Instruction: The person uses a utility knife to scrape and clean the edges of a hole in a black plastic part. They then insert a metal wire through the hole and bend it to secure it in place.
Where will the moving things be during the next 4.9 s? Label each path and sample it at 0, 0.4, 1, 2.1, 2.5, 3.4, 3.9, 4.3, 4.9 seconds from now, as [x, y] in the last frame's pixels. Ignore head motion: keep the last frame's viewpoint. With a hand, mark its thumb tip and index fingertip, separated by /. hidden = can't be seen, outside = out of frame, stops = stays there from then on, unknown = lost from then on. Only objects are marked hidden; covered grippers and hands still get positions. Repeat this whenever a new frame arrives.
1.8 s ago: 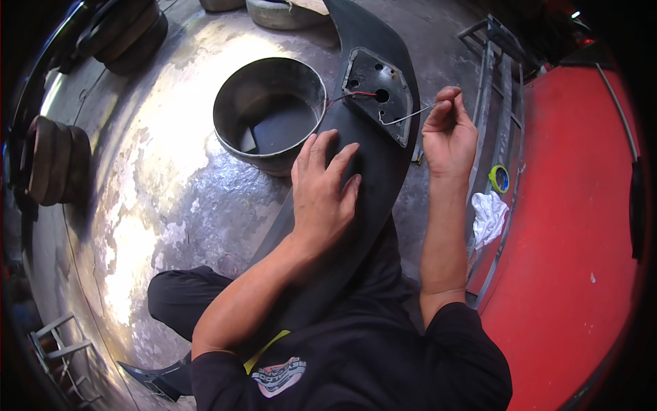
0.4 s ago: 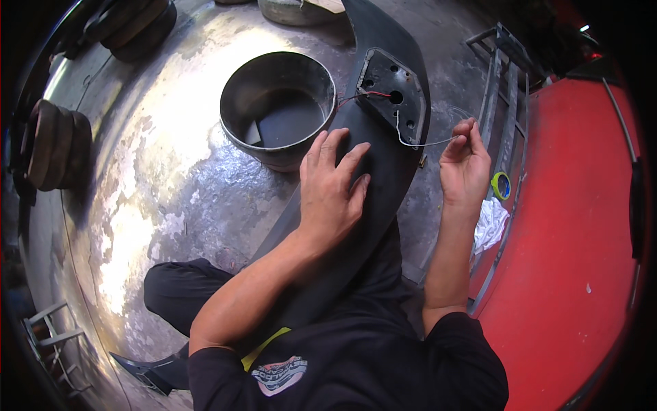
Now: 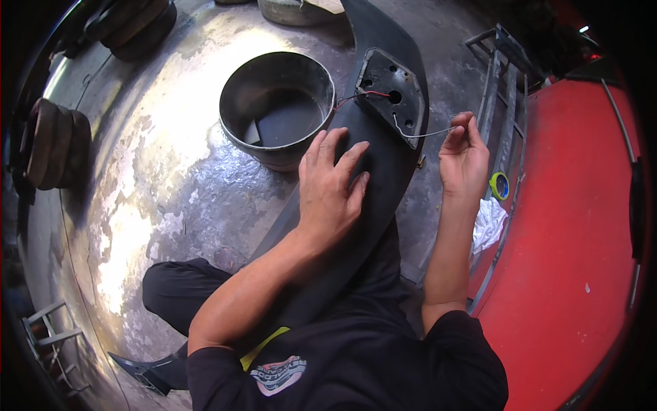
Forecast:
thin metal wire: [441, 132] [432, 96] [422, 74] [429, 62] [437, 72] [448, 63] [456, 129] [455, 137] [436, 120]
long black plastic car spoiler: [334, 262] [333, 261] [333, 259] [332, 260] [331, 260] [339, 224] [327, 266] [342, 263] [327, 257]
left hand: [361, 177]/[363, 143] [361, 177]/[363, 146] [361, 179]/[365, 151] [361, 182]/[365, 152] [360, 182]/[365, 152] [356, 169]/[350, 123] [347, 218]/[329, 160] [365, 209]/[346, 147] [382, 178]/[384, 161]
right hand: [475, 119]/[469, 115] [463, 76]/[456, 72] [434, 63]/[439, 46] [418, 71]/[425, 42] [422, 78]/[434, 50] [431, 77]/[440, 51] [433, 137]/[445, 108] [438, 145]/[446, 117] [430, 124]/[423, 106]

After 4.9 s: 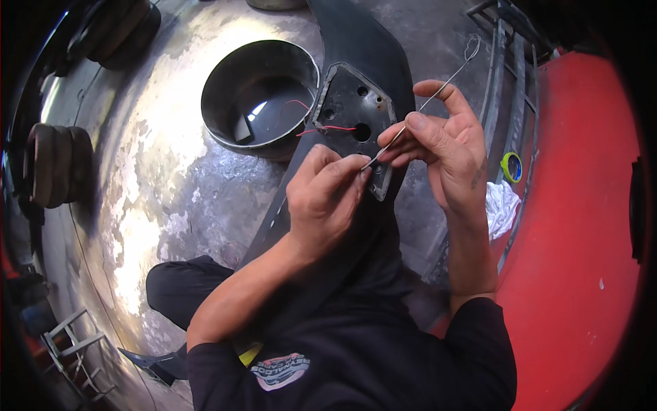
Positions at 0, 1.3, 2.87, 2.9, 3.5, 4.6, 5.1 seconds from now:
thin metal wire: [425, 105] [382, 104] [317, 144] [317, 144] [316, 145] [313, 124] [317, 125]
left hand: [365, 178]/[364, 159] [332, 150]/[344, 126] [303, 141]/[315, 138] [302, 140]/[314, 138] [304, 135]/[318, 138] [266, 134]/[274, 106] [268, 130]/[273, 114]
right hand: [415, 112]/[409, 88] [434, 129]/[414, 100] [362, 196]/[322, 143] [360, 198]/[320, 142] [355, 200]/[323, 147] [368, 145]/[324, 122] [374, 137]/[331, 120]

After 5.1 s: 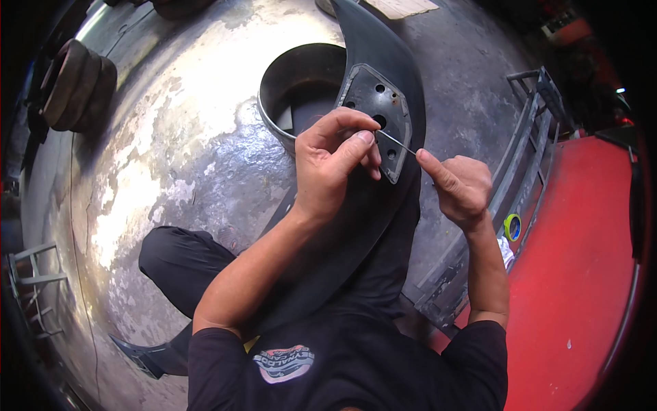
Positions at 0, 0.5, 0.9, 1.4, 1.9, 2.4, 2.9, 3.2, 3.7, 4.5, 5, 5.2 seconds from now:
thin metal wire: [406, 147] [404, 151] [401, 154] [403, 145] [429, 98] [425, 84] [417, 66] [408, 56] [414, 50] [400, 46] [398, 49] [399, 42]
long black plastic car spoiler: [334, 247] [334, 247] [334, 247] [334, 247] [334, 247] [334, 247] [334, 247] [334, 247] [334, 247] [301, 235] [299, 237] [303, 232]
left hand: [369, 135]/[378, 124] [372, 137]/[381, 130] [369, 138]/[379, 133] [373, 150]/[375, 139] [384, 154]/[385, 144] [377, 155]/[376, 135] [359, 136]/[364, 120] [356, 140]/[367, 120] [353, 127]/[363, 121] [344, 138]/[338, 139] [343, 142]/[342, 148] [367, 132]/[355, 145]
right hand: [436, 171]/[418, 147] [430, 171]/[415, 149] [427, 171]/[409, 151] [445, 147]/[417, 139] [429, 98]/[414, 82] [405, 97]/[432, 13] [398, 83]/[387, 26] [391, 74]/[380, 23] [407, 58]/[389, 28] [393, 57]/[376, 28] [394, 63]/[377, 35] [394, 65]/[379, 35]

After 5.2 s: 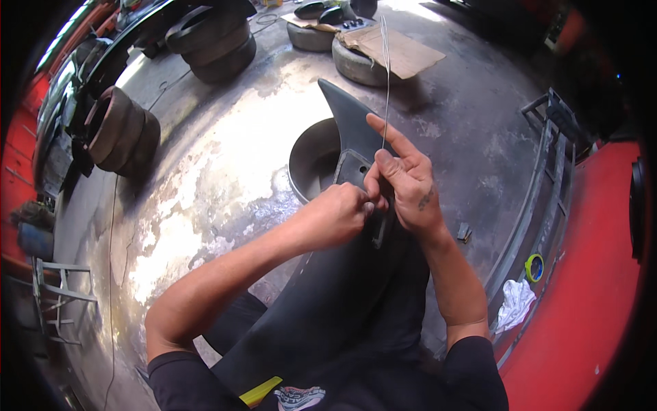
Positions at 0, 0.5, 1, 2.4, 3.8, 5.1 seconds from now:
thin metal wire: [386, 123] [392, 130] [382, 127] [400, 155] [395, 158] [393, 157]
long black plastic car spoiler: [323, 288] [336, 291] [335, 290] [337, 300] [337, 300] [331, 310]
left hand: [368, 205]/[362, 215] [384, 203]/[376, 212] [381, 204]/[375, 220] [400, 221]/[395, 235] [380, 228]/[384, 228] [376, 234]/[376, 218]
right hand: [379, 149]/[369, 121] [383, 154]/[374, 127] [376, 151]/[369, 129] [395, 174]/[389, 151] [388, 171]/[379, 146] [387, 171]/[383, 149]

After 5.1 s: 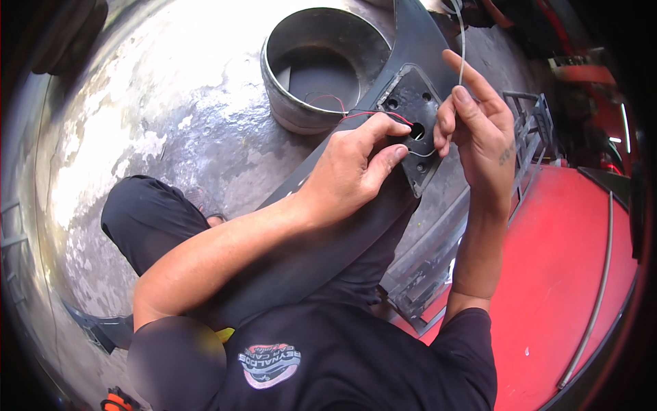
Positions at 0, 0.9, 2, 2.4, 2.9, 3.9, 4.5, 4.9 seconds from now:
thin metal wire: [461, 74] [433, 156] [487, 111] [462, 133] [478, 133] [488, 125] [473, 118] [484, 142]
left hand: [401, 152]/[402, 132] [406, 168]/[410, 157] [397, 164]/[400, 144] [395, 162]/[397, 144] [390, 157]/[397, 142] [403, 169]/[402, 153] [402, 173]/[419, 160] [390, 168]/[419, 157]
right hand: [458, 85]/[440, 59] [439, 89]/[420, 51] [478, 124]/[479, 95] [462, 141]/[456, 120] [468, 149]/[469, 119] [479, 136]/[474, 100] [466, 136]/[467, 105] [433, 191]/[450, 178]

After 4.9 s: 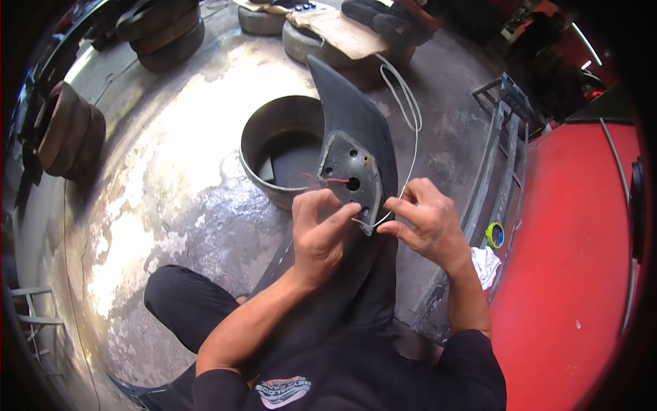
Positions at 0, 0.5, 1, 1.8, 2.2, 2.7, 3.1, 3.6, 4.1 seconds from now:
thin metal wire: [413, 164] [345, 218] [349, 232] [369, 202] [369, 204] [360, 207] [357, 209] [360, 211] [352, 215]
left hand: [342, 219]/[356, 204] [335, 216]/[351, 208] [342, 222]/[351, 213] [346, 218]/[353, 204] [354, 216]/[353, 205] [356, 216]/[356, 204] [351, 219]/[352, 205] [351, 213]/[346, 209] [346, 212]/[342, 212]
right hand: [385, 225]/[396, 208] [376, 244]/[356, 224] [366, 245]/[357, 228] [380, 215]/[371, 211] [378, 217]/[366, 200] [370, 219]/[363, 201] [370, 226]/[361, 209] [371, 225]/[365, 211] [360, 229]/[355, 213]

